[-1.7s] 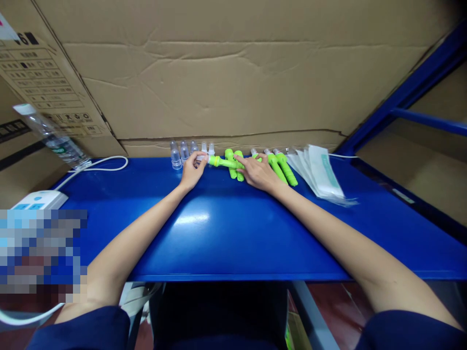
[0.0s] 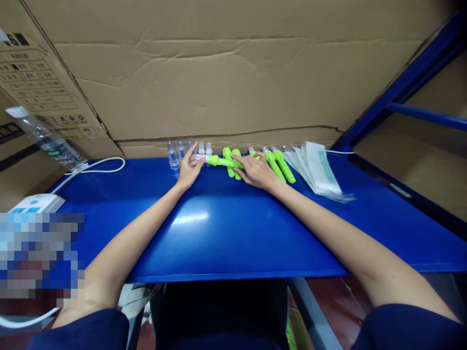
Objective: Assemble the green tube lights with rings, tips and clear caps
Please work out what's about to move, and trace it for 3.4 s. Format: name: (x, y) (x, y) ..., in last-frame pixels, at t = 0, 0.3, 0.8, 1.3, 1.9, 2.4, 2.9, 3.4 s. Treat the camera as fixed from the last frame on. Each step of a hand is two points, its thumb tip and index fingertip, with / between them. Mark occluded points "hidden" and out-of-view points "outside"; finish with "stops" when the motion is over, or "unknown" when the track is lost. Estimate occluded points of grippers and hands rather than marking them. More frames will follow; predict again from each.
green tube light: (225, 162) (226, 162) (226, 163) (225, 163) (223, 165) (221, 170) (221, 173) (221, 178)
left hand: (207, 156)/(198, 142) (206, 157)/(199, 145) (207, 156)/(201, 147) (208, 158)/(204, 152) (205, 156)/(198, 151) (203, 153)/(199, 153) (202, 150)/(212, 156) (210, 152)/(213, 161)
right hand: (236, 167)/(232, 156) (236, 167)/(231, 156) (235, 168)/(231, 157) (235, 168)/(231, 157) (232, 171)/(228, 161) (225, 178)/(219, 165) (223, 181)/(216, 167) (219, 184)/(215, 164)

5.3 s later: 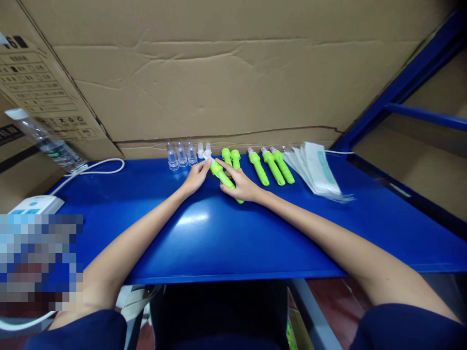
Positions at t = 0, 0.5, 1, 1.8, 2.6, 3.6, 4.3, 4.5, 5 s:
green tube light: (226, 181) (225, 180) (225, 180) (226, 179) (227, 180) (244, 164) (247, 167) (249, 167) (252, 173)
white translucent tip: (209, 160) (209, 159) (209, 159) (209, 160) (210, 158) (234, 137) (237, 149) (240, 150) (242, 157)
left hand: (213, 158)/(216, 167) (210, 158)/(214, 168) (210, 157)/(214, 167) (211, 156)/(215, 167) (213, 157)/(216, 167) (205, 154)/(217, 162) stops
right hand: (221, 184)/(216, 159) (221, 184)/(215, 159) (221, 184)/(216, 159) (221, 184)/(215, 160) (223, 184)/(215, 159) (237, 162)/(240, 141) (243, 164)/(242, 151) (245, 164)/(246, 152) (246, 162)/(246, 158)

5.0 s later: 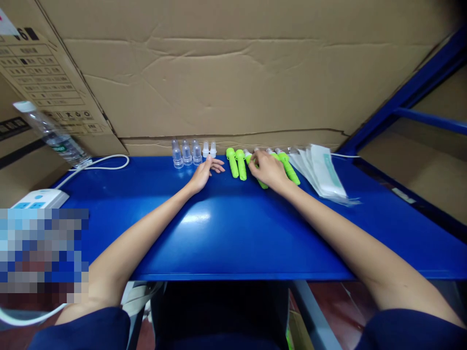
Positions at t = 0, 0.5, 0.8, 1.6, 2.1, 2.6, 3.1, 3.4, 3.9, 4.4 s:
green tube light: (258, 173) (254, 169) (253, 166) (251, 161) stops
green tube light: (242, 165) (242, 165) (242, 165) (240, 165) (242, 168) (244, 172) (248, 179) stops
left hand: (208, 151)/(224, 165) (208, 151)/(224, 166) (209, 151)/(224, 166) (210, 150)/(221, 164) (206, 148)/(217, 163) (207, 149)/(218, 163) (210, 150)/(217, 163) (210, 151)/(217, 164) (209, 153)/(217, 164) (206, 151)/(209, 149)
right hand: (252, 162)/(251, 159) (254, 173)/(254, 172) (253, 176)/(249, 171) (244, 172)/(241, 171) (242, 172)/(241, 165) (242, 171)/(241, 161) (242, 169)/(244, 164) (240, 170)/(242, 159) (239, 172)/(239, 161) (238, 173)/(236, 161)

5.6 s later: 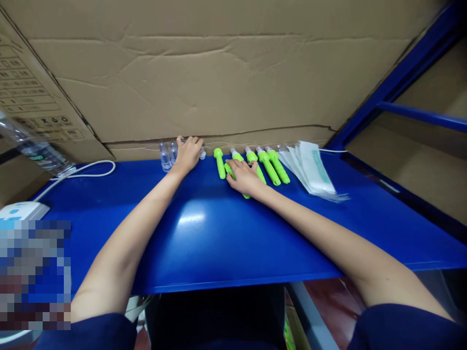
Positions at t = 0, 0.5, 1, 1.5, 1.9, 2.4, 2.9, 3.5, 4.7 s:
green tube light: (237, 181) (237, 181) (237, 181) (236, 176) (228, 179) (223, 182) stops
white translucent tip: (201, 154) (200, 162) (199, 164) (196, 159) (198, 161) (199, 168) stops
left hand: (199, 150)/(205, 147) (200, 158)/(202, 154) (198, 162)/(198, 161) (187, 154)/(192, 155) (190, 154)/(196, 157) (192, 156)/(199, 162) (196, 157)/(200, 162) (198, 158)/(200, 162) (202, 161)/(205, 165)
right hand: (228, 174)/(226, 161) (228, 174)/(226, 161) (228, 175)/(226, 161) (228, 172)/(226, 155) (221, 178)/(214, 162) (218, 183)/(210, 167) (218, 183)/(209, 168) (218, 183)/(210, 169) (217, 185)/(209, 165)

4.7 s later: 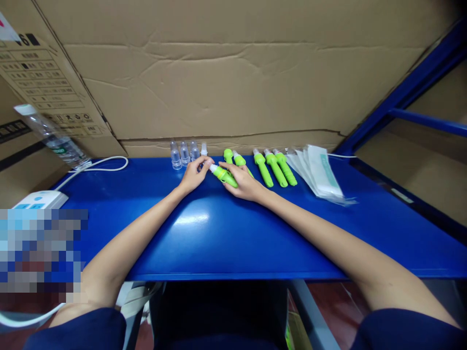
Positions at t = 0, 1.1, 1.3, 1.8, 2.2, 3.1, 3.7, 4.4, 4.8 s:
green tube light: (230, 180) (230, 178) (230, 179) (229, 178) (233, 175) stops
white translucent tip: (211, 166) (211, 163) (211, 164) (211, 163) (217, 158) (227, 150) (225, 152) stops
left hand: (212, 160)/(213, 164) (202, 162)/(200, 156) (165, 188)/(158, 175) (133, 199)/(119, 189) (219, 182)/(212, 159) (229, 167)/(228, 145) (228, 167)/(226, 147) (229, 171)/(219, 145) (229, 170)/(224, 153)
right hand: (225, 183)/(218, 164) (225, 181)/(215, 163) (225, 181)/(215, 164) (225, 181)/(214, 163) (228, 177)/(220, 158) (231, 171)/(229, 153) (230, 172)/(228, 154) (226, 171)/(231, 154) (226, 171)/(232, 152)

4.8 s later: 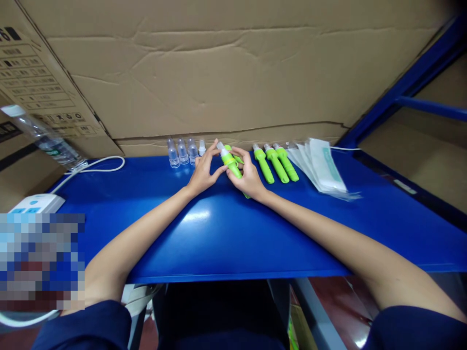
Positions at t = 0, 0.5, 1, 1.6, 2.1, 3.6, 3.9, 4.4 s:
white translucent tip: (221, 148) (219, 146) (217, 150) (213, 153) (214, 153) (213, 154) (213, 154) (218, 149)
left hand: (228, 167)/(223, 150) (228, 170)/(209, 137) (217, 163)/(212, 137) (212, 158)/(211, 144) (214, 158)/(212, 143) (210, 155)/(208, 149) (210, 156)/(208, 149) (212, 156)/(211, 145)
right hand: (225, 169)/(231, 148) (225, 171)/(228, 151) (222, 175)/(223, 151) (225, 176)/(218, 154) (224, 176)/(218, 154) (225, 177)/(217, 155) (223, 177)/(216, 155) (229, 164)/(222, 149)

